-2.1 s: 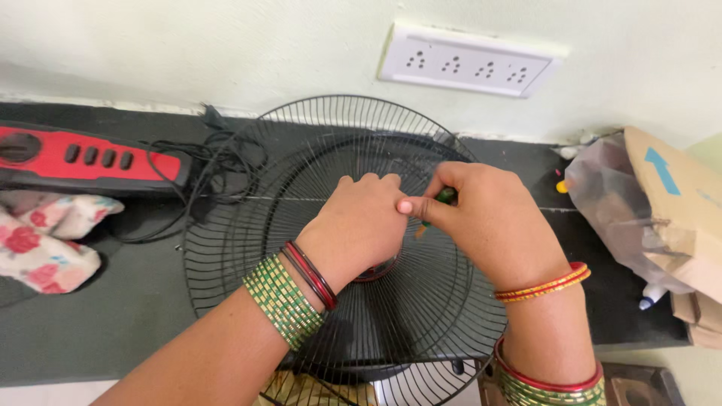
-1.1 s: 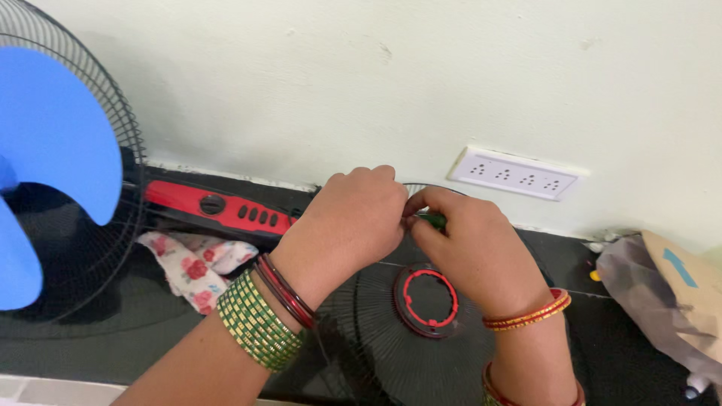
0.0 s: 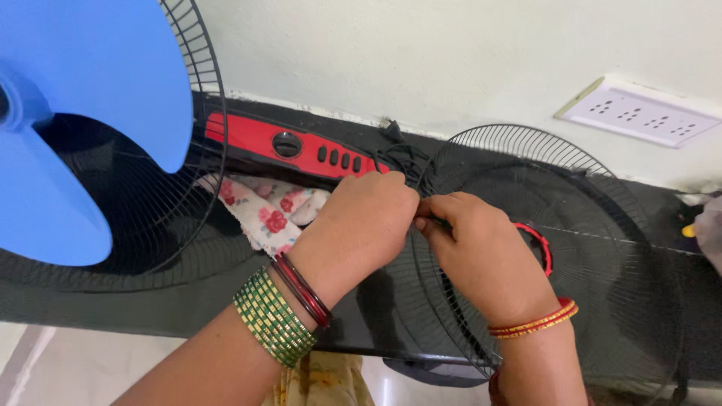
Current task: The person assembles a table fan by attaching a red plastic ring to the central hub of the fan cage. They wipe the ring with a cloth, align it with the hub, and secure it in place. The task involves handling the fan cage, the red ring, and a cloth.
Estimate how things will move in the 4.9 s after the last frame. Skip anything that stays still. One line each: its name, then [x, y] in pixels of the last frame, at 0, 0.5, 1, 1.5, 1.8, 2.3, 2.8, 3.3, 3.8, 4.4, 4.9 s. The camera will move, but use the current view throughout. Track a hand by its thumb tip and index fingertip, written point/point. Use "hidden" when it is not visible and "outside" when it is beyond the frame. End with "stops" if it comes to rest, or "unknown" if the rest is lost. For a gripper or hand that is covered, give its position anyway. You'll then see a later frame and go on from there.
green and yellow screwdriver: [453, 205] [420, 202] [426, 202] [427, 199] [433, 201] [459, 191] [520, 183] [649, 183] [704, 226] [705, 224] [507, 213]
left hand: [399, 216]/[395, 217] [385, 232]/[381, 234] [378, 238]/[373, 234] [374, 229]/[371, 231] [391, 239]/[377, 224] [404, 196]/[402, 198] [442, 187]/[441, 183] [527, 167]/[517, 173] [581, 194]/[549, 186] [549, 164]/[505, 178] [444, 165]/[426, 171]
right hand: [425, 223]/[421, 215] [424, 227]/[413, 215] [429, 224]/[420, 215] [430, 222]/[421, 213] [433, 220]/[425, 210] [442, 209]/[451, 194] [511, 205]/[517, 167] [591, 203]/[598, 152] [609, 234]/[608, 199] [551, 212]/[561, 188] [468, 204]/[461, 184]

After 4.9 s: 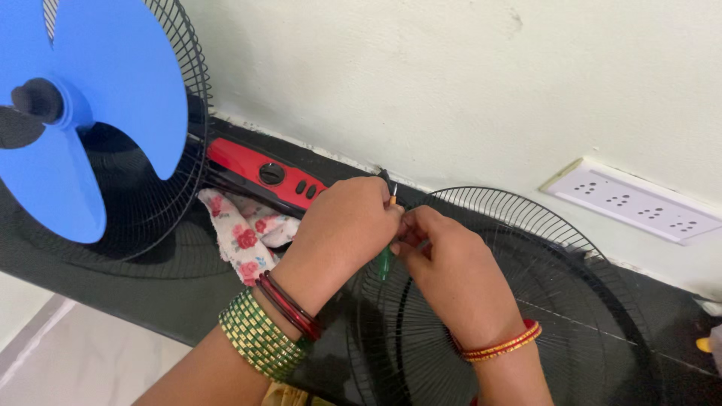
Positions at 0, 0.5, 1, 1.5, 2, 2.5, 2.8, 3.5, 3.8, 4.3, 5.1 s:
green and yellow screwdriver: [386, 253] [320, 284] hidden hidden hidden hidden hidden hidden [310, 280] stops
black wire front fan grille: [479, 318] [479, 318] [479, 318] [479, 318] [479, 318] [498, 318] [518, 322] [525, 343] [526, 339] [529, 326] [529, 332]
red plastic ring: [489, 321] [489, 321] [489, 321] [489, 321] [489, 321] [489, 321] [489, 321] [489, 321] [489, 321] [474, 326] [450, 334]
black round centre cap: [491, 322] [491, 322] [491, 322] [491, 322] [491, 322] [491, 322] [491, 322] hidden hidden hidden [454, 335]
left hand: [392, 209]/[379, 213] [340, 263]/[326, 248] [318, 255]/[317, 254] [352, 264]/[333, 257] [401, 242]/[366, 225] [405, 237]/[399, 239] [457, 217]/[426, 229] [435, 185]/[427, 231] [427, 214]/[424, 238] [443, 280]/[455, 269] [448, 294]/[461, 274]
right hand: [405, 250]/[405, 229] [357, 240]/[360, 226] [362, 249]/[367, 242] [377, 252]/[383, 243] [404, 259]/[414, 252] [449, 262]/[448, 253] [452, 269]/[451, 259] [444, 303]/[454, 288] [444, 301]/[455, 289] [441, 294]/[452, 276] [441, 298]/[446, 278]

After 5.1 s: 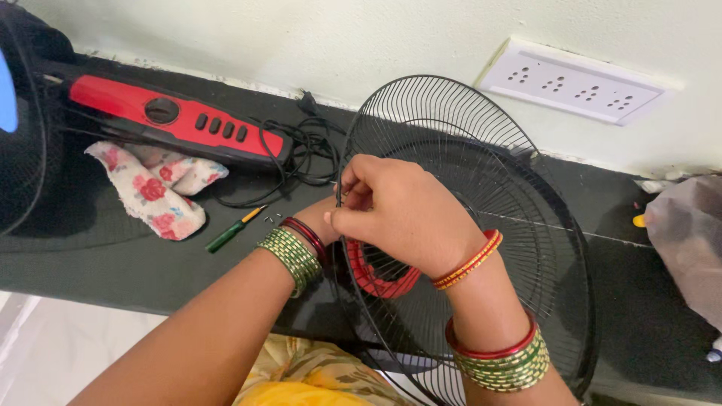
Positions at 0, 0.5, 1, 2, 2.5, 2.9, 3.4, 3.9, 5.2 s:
red plastic ring: [384, 259] [344, 233] [276, 194] [252, 142] [324, 113] [373, 43] outside outside hidden
black round centre cap: [386, 259] [346, 239] [279, 195] [253, 141] [321, 111] [375, 28] hidden hidden hidden
left hand: [381, 220]/[394, 199] [333, 212]/[339, 192] [264, 166]/[275, 156] [250, 108]/[264, 96] [301, 75]/[319, 58] [329, 8]/outside outside outside outside
right hand: [337, 217]/[349, 196] [331, 223]/[344, 204] [306, 235]/[325, 218] [321, 211]/[333, 195] [379, 132]/[404, 111] [405, 43]/[447, 13] outside outside outside

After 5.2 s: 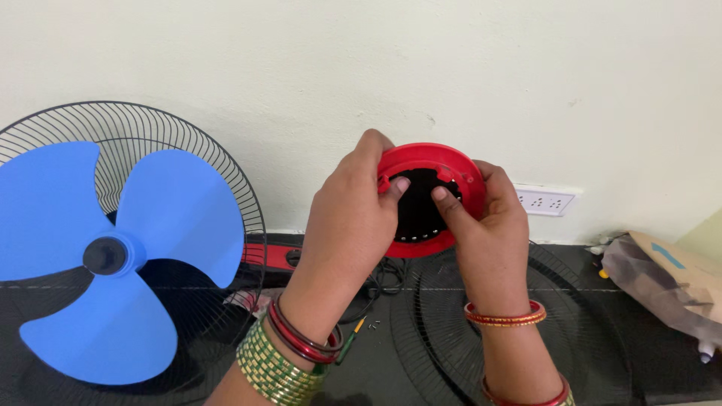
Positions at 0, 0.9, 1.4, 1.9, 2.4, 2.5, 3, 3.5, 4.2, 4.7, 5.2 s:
red plastic ring: [426, 201] [467, 191] [486, 155] [466, 187] [467, 196] [465, 197] [472, 192] [475, 230] [465, 290] [461, 305] [472, 299]
black round centre cap: [422, 205] [464, 196] [492, 158] [471, 188] [468, 194] [466, 196] [481, 170] [499, 217] [477, 298] [464, 310] [501, 325]
left hand: [403, 177]/[385, 159] [439, 165]/[435, 149] [474, 124]/[454, 105] [469, 165]/[433, 141] [456, 162]/[446, 144] [453, 161]/[448, 147] [464, 154]/[447, 143] [486, 194]/[471, 187] [482, 268]/[467, 246] [477, 288]/[465, 268] [489, 291]/[473, 270]
right hand: [437, 188]/[452, 168] [463, 171]/[485, 151] [506, 152]/[531, 127] [490, 182]/[504, 158] [479, 179]/[491, 169] [476, 185]/[475, 176] [485, 173]/[478, 169] [487, 218]/[499, 212] [475, 291]/[495, 302] [467, 306]/[492, 313] [475, 295]/[502, 305]

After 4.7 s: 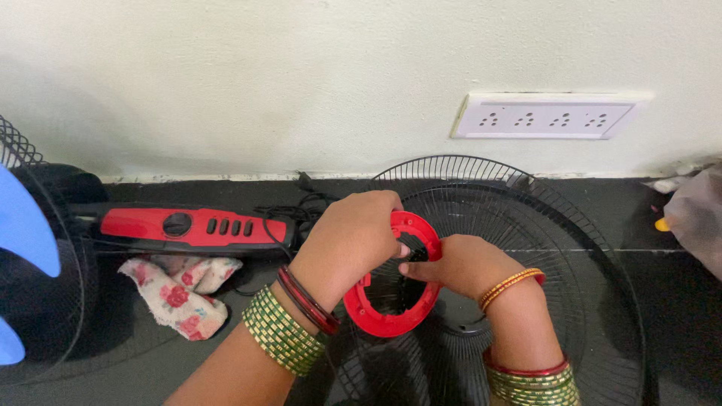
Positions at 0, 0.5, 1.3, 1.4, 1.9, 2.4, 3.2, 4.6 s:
red plastic ring: [390, 274] [398, 268] [210, 211] [168, 203] outside outside [30, 254] outside
black round centre cap: [404, 279] [446, 303] [435, 297] stops
white floral cloth: [180, 293] [180, 293] [180, 293] [180, 293] [180, 293] [180, 293] [244, 307] [259, 205]
left hand: [404, 253]/[393, 224] [410, 261]/[394, 229] [188, 123]/[194, 144] [122, 98]/[133, 142] outside outside [22, 192]/[32, 216] outside
right hand: [405, 274]/[448, 283] [410, 261]/[458, 274] [245, 175]/[316, 207] [209, 167]/[276, 189] [192, 136]/[214, 196] [132, 257]/[167, 252] [189, 295]/[198, 279] [196, 163]/[246, 176]

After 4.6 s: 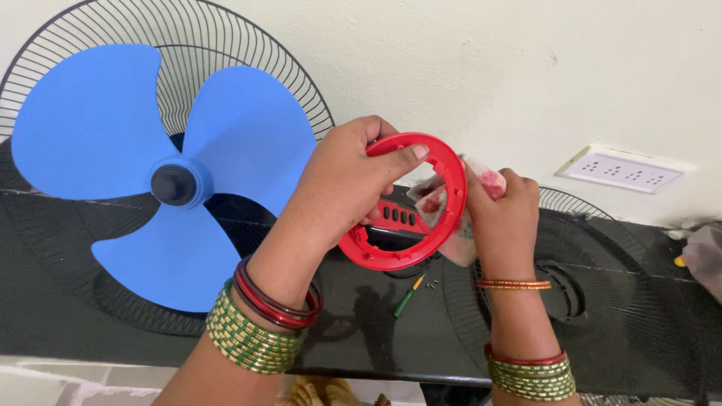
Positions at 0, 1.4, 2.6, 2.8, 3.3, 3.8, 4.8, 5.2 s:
red plastic ring: [398, 202] [555, 136] [566, 155] [557, 157] [531, 152] [542, 104] [526, 126] [541, 100]
white floral cloth: [457, 205] outside outside [699, 146] [675, 152] [665, 142] [650, 150] [695, 136]
left hand: [422, 149]/[403, 163] [602, 194]/[563, 133] [617, 89]/[595, 114] [594, 86]/[569, 126] [578, 74]/[550, 121] [542, 14]/[532, 45] [516, 72]/[514, 88] [510, 38]/[468, 79]
right hand: [467, 171]/[485, 185] [714, 141]/outside [620, 129]/[641, 106] [613, 129]/[630, 107] [602, 122]/[608, 103] [600, 123]/[614, 104] [591, 127]/[582, 113] [583, 136]/[607, 112]

